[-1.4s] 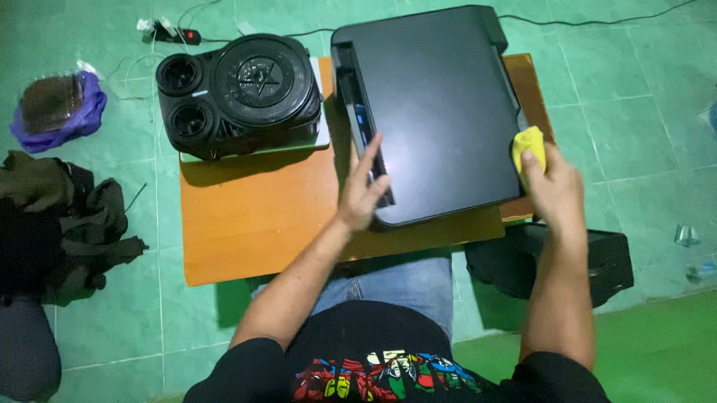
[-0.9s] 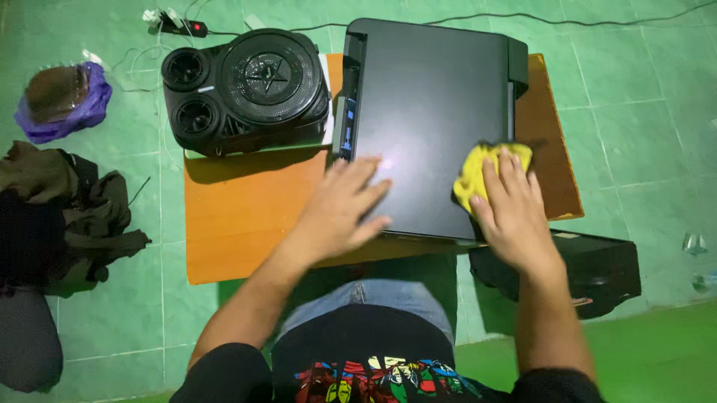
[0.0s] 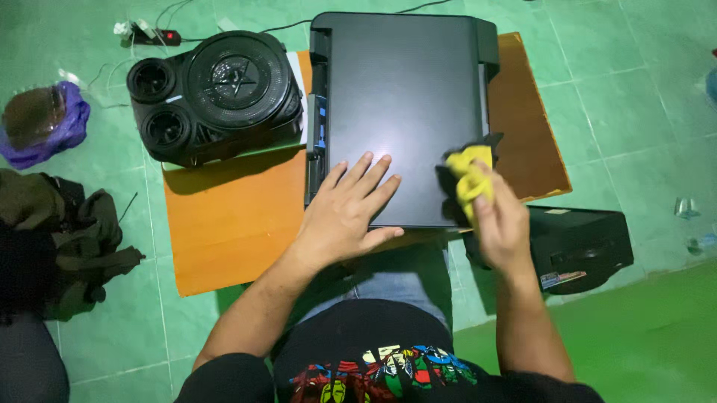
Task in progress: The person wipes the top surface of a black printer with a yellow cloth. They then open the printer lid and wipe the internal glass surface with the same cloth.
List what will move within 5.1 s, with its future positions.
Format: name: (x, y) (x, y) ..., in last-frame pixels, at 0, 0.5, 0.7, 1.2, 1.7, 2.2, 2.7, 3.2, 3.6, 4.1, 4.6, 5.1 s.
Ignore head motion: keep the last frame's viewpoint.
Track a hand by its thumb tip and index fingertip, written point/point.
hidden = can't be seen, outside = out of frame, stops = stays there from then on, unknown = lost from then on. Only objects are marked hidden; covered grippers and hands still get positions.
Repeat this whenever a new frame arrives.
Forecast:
yellow cloth: (470, 177) (460, 125) (465, 128) (497, 186) (496, 189) (459, 141) (449, 100) (449, 154) (438, 171) (440, 152) (426, 142) (439, 82)
black printer: (398, 121) (398, 121) (398, 121) (398, 121) (398, 121) (396, 111) (389, 111) (389, 111) (387, 127) (389, 131) (376, 132) (376, 124)
left hand: (399, 235)/(394, 179) (408, 232)/(406, 171) (445, 224)/(450, 173) (480, 162)/(474, 147) (500, 126)/(495, 105) outside (413, 257)/(430, 222) (384, 222)/(385, 192) (358, 208)/(354, 181) (344, 213)/(330, 188) (276, 192)/(228, 184) (287, 190)/(238, 180)
right hand: (479, 194)/(477, 169) (452, 137)/(464, 110) (468, 142)/(478, 111) (500, 199)/(494, 176) (497, 201)/(493, 177) (453, 164)/(464, 125) (442, 125)/(454, 85) (444, 181)/(449, 142) (432, 199)/(437, 161) (429, 179)/(437, 140) (419, 174)/(426, 130) (426, 107)/(444, 65)

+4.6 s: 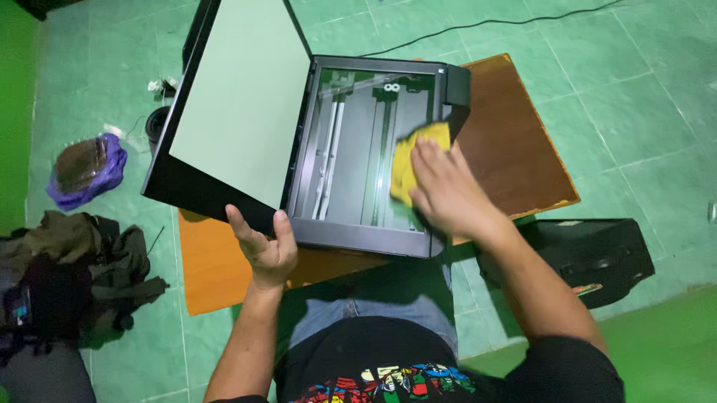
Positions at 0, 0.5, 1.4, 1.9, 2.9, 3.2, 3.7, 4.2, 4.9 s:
yellow cloth: (417, 161) (427, 105) (428, 138) (427, 132) (424, 104) (391, 181) (389, 127) (398, 117) (386, 117)
left hand: (279, 216)/(233, 211) (290, 214)/(242, 207) (357, 273)/(343, 243) (355, 224)/(338, 181) (355, 222)/(340, 178) (356, 227)/(340, 182) (357, 226)/(340, 181) (357, 229)/(339, 183) (355, 229)/(334, 183)
right hand: (413, 192)/(417, 150) (417, 129)/(431, 90) (420, 166)/(429, 125) (420, 161)/(431, 120) (413, 131)/(426, 94) (392, 207)/(390, 162) (382, 150)/(388, 104) (388, 136)/(394, 88) (378, 141)/(384, 92)

